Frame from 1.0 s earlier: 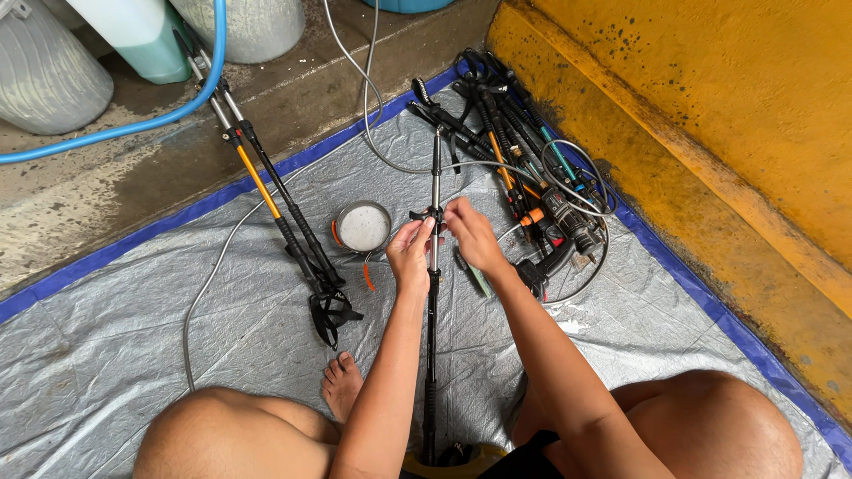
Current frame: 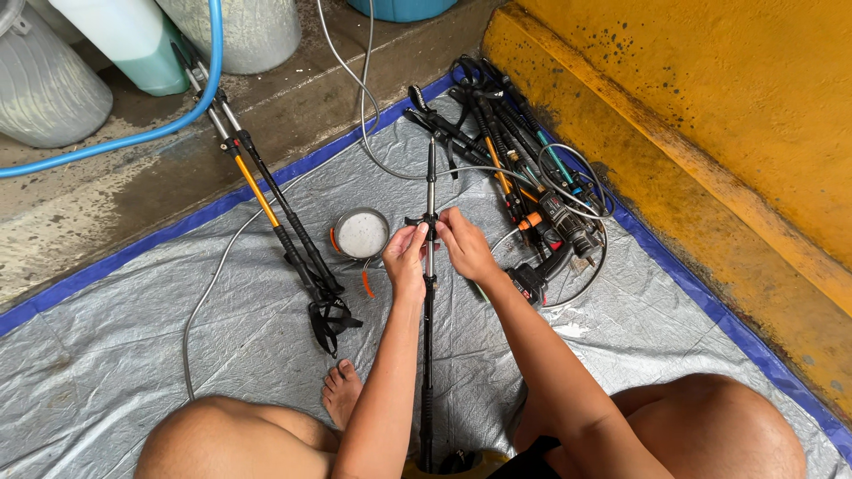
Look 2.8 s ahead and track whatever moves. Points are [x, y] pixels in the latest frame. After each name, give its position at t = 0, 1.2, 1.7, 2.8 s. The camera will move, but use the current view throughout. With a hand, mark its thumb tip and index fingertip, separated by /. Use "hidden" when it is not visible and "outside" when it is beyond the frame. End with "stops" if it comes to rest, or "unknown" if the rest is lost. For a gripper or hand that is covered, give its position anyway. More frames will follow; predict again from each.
left hand: [424, 225]/[420, 227] [422, 225]/[420, 226] [423, 224]/[421, 227] [442, 238]/[426, 223]

